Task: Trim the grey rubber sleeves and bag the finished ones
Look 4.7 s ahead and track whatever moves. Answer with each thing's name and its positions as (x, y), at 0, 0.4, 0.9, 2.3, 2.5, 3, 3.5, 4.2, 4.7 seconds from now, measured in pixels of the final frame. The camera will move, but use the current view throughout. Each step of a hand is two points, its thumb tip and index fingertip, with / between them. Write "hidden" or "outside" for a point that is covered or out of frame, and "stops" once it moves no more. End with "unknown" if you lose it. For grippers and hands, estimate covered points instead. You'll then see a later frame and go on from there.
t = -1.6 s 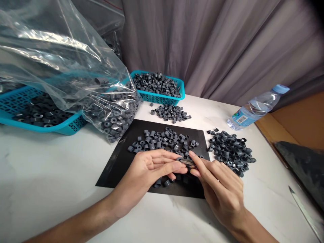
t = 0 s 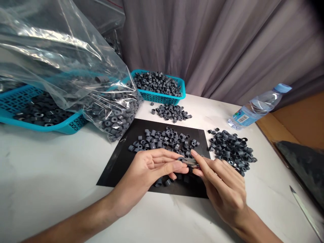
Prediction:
small metal thread snips: (191, 162) (192, 164) (193, 165) (192, 166) (192, 166) (191, 167) (195, 166) (207, 149) (206, 142)
grey rubber sleeve: (181, 160) (182, 162) (183, 165) (182, 165) (182, 165) (181, 165) (182, 167) hidden hidden
left hand: (184, 162)/(184, 159) (185, 165)/(186, 160) (188, 168)/(188, 164) (186, 167)/(187, 165) (184, 167)/(188, 164) (184, 169)/(188, 167) (185, 169)/(188, 167) (175, 160)/(174, 168) (171, 162)/(177, 160)
right hand: (198, 170)/(195, 153) (198, 170)/(196, 153) (200, 170)/(197, 154) (200, 172)/(195, 155) (199, 171)/(194, 156) (198, 172)/(194, 155) (202, 170)/(198, 156) (209, 158)/(209, 140) (210, 150)/(207, 140)

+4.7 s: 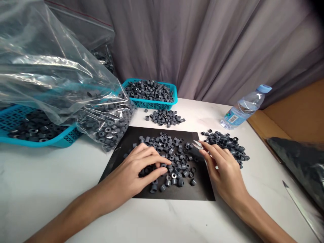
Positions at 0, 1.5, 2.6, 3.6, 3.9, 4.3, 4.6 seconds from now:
small metal thread snips: (199, 146) (196, 151) (195, 153) stops
left hand: (165, 169)/(172, 167) (156, 162)/(162, 158) (164, 159)/(166, 156) (154, 167)/(159, 165) (158, 167)/(162, 168) (161, 164)/(162, 168) (165, 156)/(164, 161)
right hand: (203, 154)/(200, 144) (199, 158)/(196, 148) (198, 160)/(195, 149) (197, 160)/(194, 151) stops

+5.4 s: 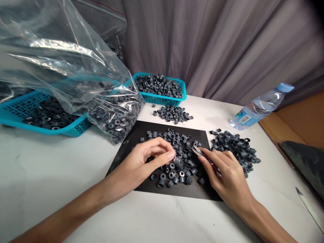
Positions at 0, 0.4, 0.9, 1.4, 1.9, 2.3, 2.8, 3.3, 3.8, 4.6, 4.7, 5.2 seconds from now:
left hand: (176, 153)/(174, 157) (173, 163)/(182, 161) (175, 169)/(185, 169) (168, 161)/(177, 161) (172, 164)/(168, 166) (173, 178)/(175, 142) (167, 164)/(181, 147) (170, 165)/(160, 129) (166, 152)/(162, 134) (168, 167)/(175, 153) (166, 163)/(170, 147) (168, 170)/(172, 146)

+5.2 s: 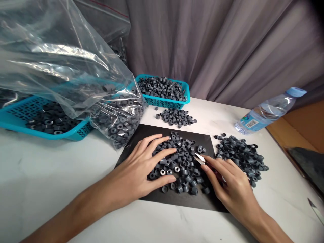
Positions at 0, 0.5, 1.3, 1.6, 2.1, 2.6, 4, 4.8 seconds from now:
grey rubber sleeve: hidden hidden (179, 156) (171, 150) hidden hidden hidden hidden
left hand: (172, 177)/(177, 152) (174, 178)/(177, 157) (180, 157)/(181, 157) (171, 153)/(174, 150) (172, 162)/(176, 157) (169, 160)/(177, 157) (172, 181)/(180, 158) (160, 181)/(162, 160)

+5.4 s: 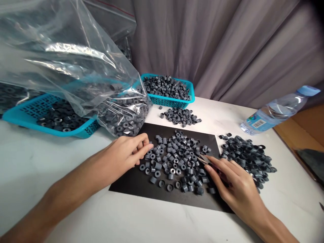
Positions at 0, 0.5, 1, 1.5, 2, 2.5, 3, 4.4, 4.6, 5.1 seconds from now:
grey rubber sleeve: hidden hidden (163, 164) (175, 157) hidden hidden hidden hidden hidden hidden
grey rubber sleeve: hidden hidden hidden hidden hidden (164, 164) (166, 152) hidden hidden hidden

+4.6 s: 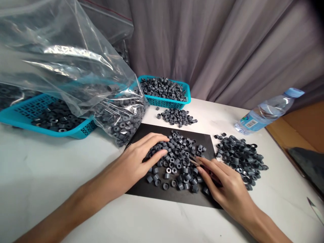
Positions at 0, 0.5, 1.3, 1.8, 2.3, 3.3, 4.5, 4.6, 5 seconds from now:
small metal thread snips: (196, 162) (197, 162) (197, 162) (198, 162) (200, 159) (208, 149) (207, 149) (207, 149) (207, 145)
left hand: (165, 153)/(170, 143) (164, 158)/(171, 156) (173, 169)/(178, 168) (186, 183)/(193, 160) (191, 196)/(190, 167) (179, 178)/(162, 136) (179, 184)/(174, 137) (175, 197)/(173, 136) (158, 201)/(166, 134)
right hand: (201, 172)/(197, 159) (201, 172)/(196, 159) (201, 172)/(196, 159) (201, 171)/(196, 159) (203, 168)/(199, 157) (210, 159)/(208, 145) (212, 158)/(208, 140) (211, 158)/(208, 140) (194, 189)/(201, 147)

